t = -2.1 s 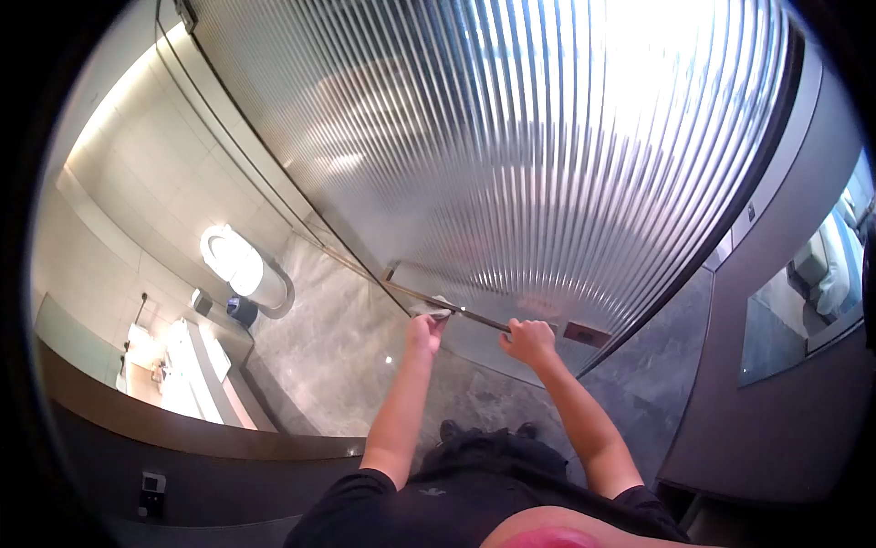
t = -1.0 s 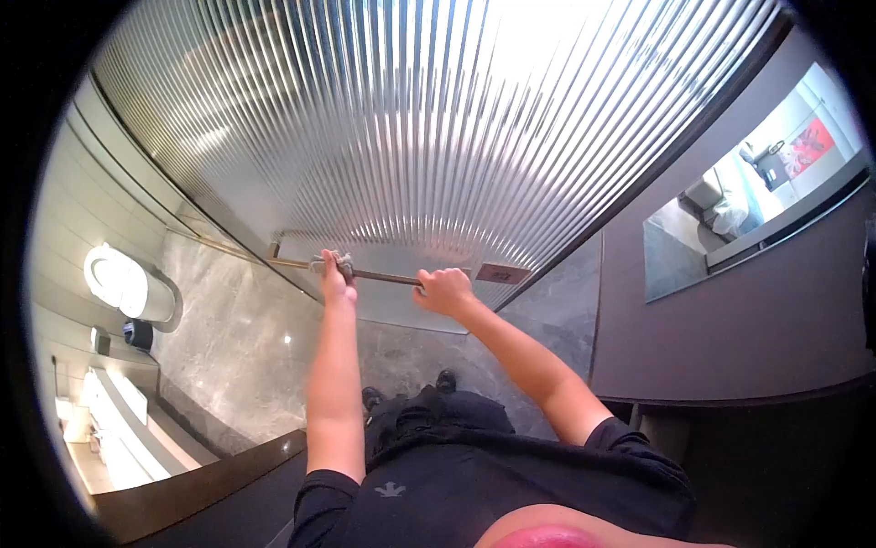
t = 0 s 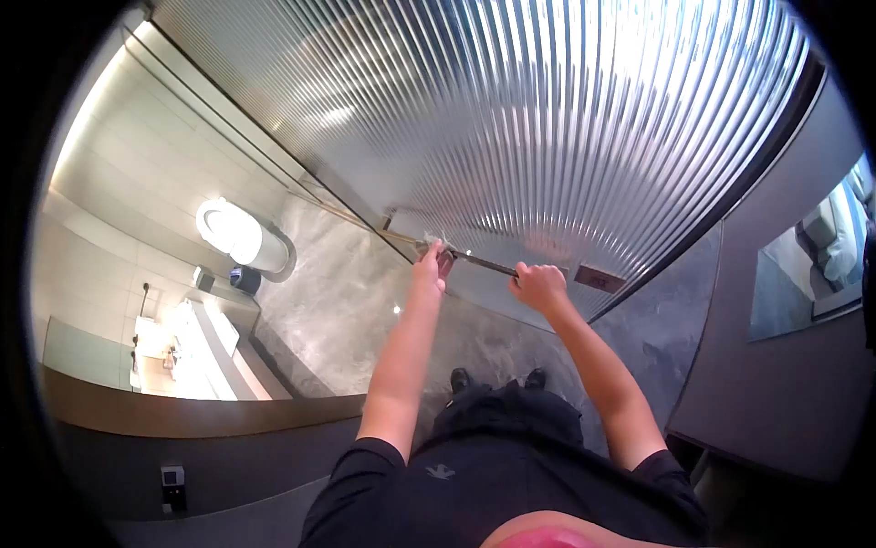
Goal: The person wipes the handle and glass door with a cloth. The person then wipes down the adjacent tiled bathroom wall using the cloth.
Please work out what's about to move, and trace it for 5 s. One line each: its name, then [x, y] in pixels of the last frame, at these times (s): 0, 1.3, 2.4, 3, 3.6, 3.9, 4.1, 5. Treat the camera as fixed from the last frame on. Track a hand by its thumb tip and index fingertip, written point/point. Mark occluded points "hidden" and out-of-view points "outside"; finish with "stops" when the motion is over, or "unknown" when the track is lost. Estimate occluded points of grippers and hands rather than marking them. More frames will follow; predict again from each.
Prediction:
grey cleaning cloth: [438, 249] [440, 246] [413, 239] [413, 240] [413, 240] [415, 241] [424, 244] [450, 252]
left hand: [438, 241]/[437, 244] [426, 229]/[432, 232] [384, 234]/[402, 229] [386, 235]/[406, 231] [392, 236]/[408, 247] [394, 236]/[410, 245] [401, 238]/[417, 247] [426, 247]/[445, 253]

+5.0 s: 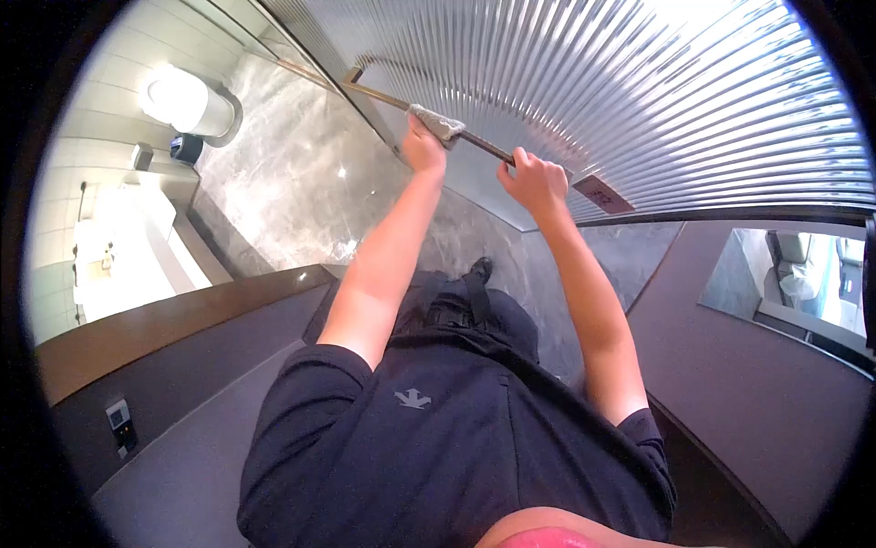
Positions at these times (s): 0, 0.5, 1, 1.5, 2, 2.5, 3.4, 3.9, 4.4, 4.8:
grey cleaning cloth: [438, 125] [471, 141] [502, 164] [508, 169] [518, 185] [459, 215] [408, 222] [478, 223] [576, 235] [608, 232]
left hand: [411, 113]/[430, 124] [444, 131]/[471, 145] [492, 155]/[509, 177] [496, 174]/[502, 193] [481, 184]/[488, 197] [434, 188]/[440, 190] [409, 195]/[419, 182] [461, 184]/[469, 169] [517, 181]/[528, 160] [513, 178]/[512, 167]
right hand: [504, 163]/[521, 164] [506, 160]/[520, 142] [526, 173]/[534, 171] [532, 187]/[537, 171] [527, 212]/[531, 203] [479, 229]/[483, 223] [429, 225]/[421, 214] [506, 233]/[500, 223] [593, 252]/[588, 239] [617, 248]/[620, 236]

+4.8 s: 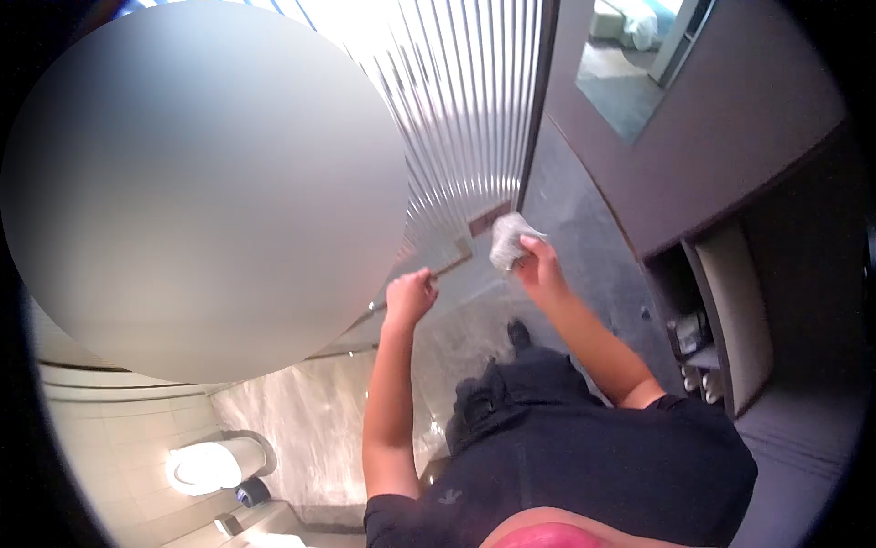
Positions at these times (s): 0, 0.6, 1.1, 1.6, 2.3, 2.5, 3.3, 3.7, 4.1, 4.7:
grey cleaning cloth: [511, 240] [513, 234] [500, 230] [499, 226] [499, 222] [501, 221] [489, 221] [497, 227] [507, 218] [525, 204]
left hand: [437, 288]/[428, 283] [440, 282]/[435, 266] [443, 279]/[437, 268] [443, 282]/[436, 272] [445, 281]/[438, 270] [446, 282]/[439, 272] [481, 268]/[460, 263] stops
right hand: [526, 238]/[519, 229] [523, 227]/[524, 223] [507, 218]/[501, 215] [508, 234]/[503, 225] [498, 222]/[497, 217] [498, 223]/[496, 220] [492, 216]/[489, 218] [487, 224]/[480, 231] [465, 235]/[457, 243] [519, 210]/[531, 201]

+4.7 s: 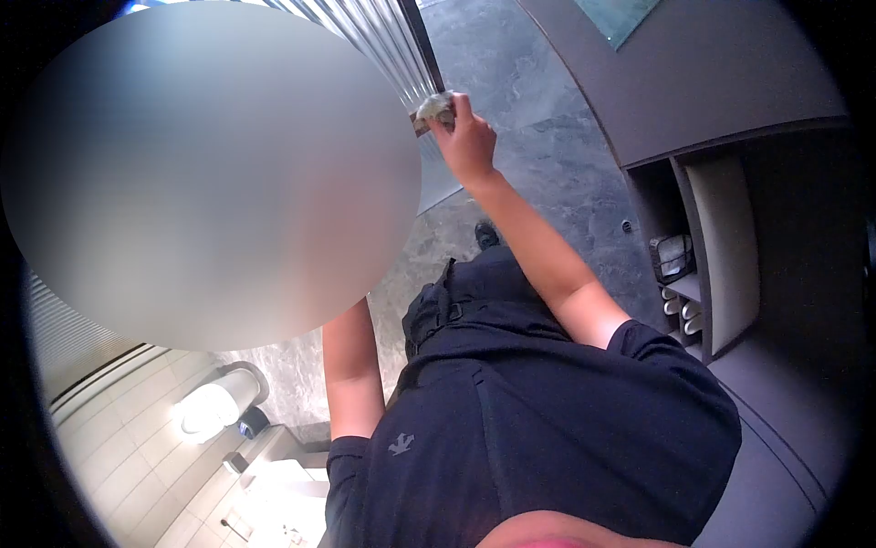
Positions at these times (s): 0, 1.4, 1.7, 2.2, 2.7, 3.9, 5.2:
grey cleaning cloth: [437, 110] [417, 117] [432, 124] [438, 121] [428, 112] [368, 53] hidden
left hand: [387, 186]/[372, 185] [384, 186]/[369, 184] [384, 190]/[371, 185] [383, 189]/[369, 184] [382, 185]/[369, 183] [375, 186]/[361, 161] [377, 189]/[363, 158]
right hand: [430, 117]/[446, 105] [416, 105]/[412, 123] [434, 109]/[423, 126] [425, 123]/[440, 114] [416, 156]/[431, 109] [364, 123]/[372, 50] unknown

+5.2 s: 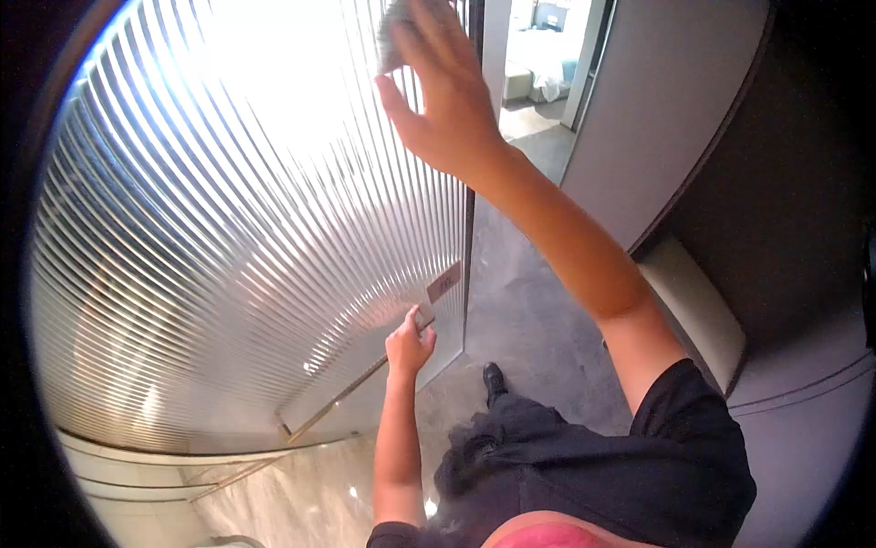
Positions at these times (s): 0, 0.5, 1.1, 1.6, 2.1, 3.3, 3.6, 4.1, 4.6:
grey cleaning cloth: [404, 30] [357, 74] [358, 151] [437, 105] [410, 229] [431, 284] [429, 275] [429, 392] [417, 405]
left hand: [431, 329]/[417, 307] [428, 333]/[415, 308] [430, 330]/[417, 307] [432, 325]/[420, 303] [431, 325]/[418, 304] [434, 325]/[420, 304] [435, 329]/[418, 309] [443, 397]/[426, 376] [418, 407]/[414, 402]
right hand: [374, 90]/[380, 36] [345, 154]/[328, 105] [350, 222]/[333, 183] [437, 140]/[432, 90] [429, 256]/[403, 242] [443, 281]/[437, 274] [436, 281]/[445, 259] [434, 385]/[428, 374] [432, 416]/[421, 402]

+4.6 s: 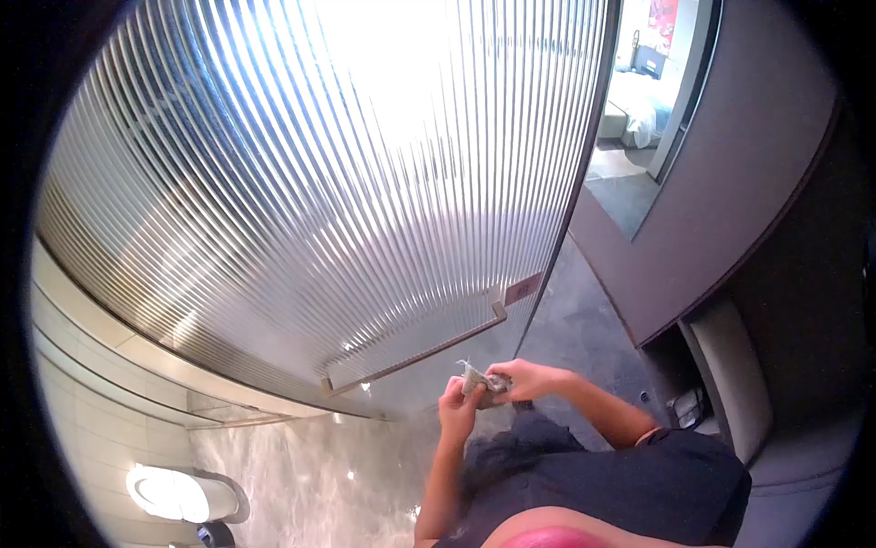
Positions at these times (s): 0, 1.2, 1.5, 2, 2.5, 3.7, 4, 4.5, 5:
grey cleaning cloth: [483, 386] [276, 55] outside [570, 47] hidden outside outside hidden outside
left hand: [482, 389]/[480, 384] [367, 97]/[334, 33] [447, 4]/outside [586, 146]/[596, 70] outside [597, 77]/[603, 2] [530, 25]/outside unknown
right hand: [495, 400]/[487, 384] [586, 123]/[575, 135] [584, 124]/[574, 136] [582, 125]/[574, 133] [582, 128]/[573, 141] [585, 128]/[573, 141] [586, 126]/[574, 143] [589, 125]/[576, 140] [506, 169]/[501, 121]

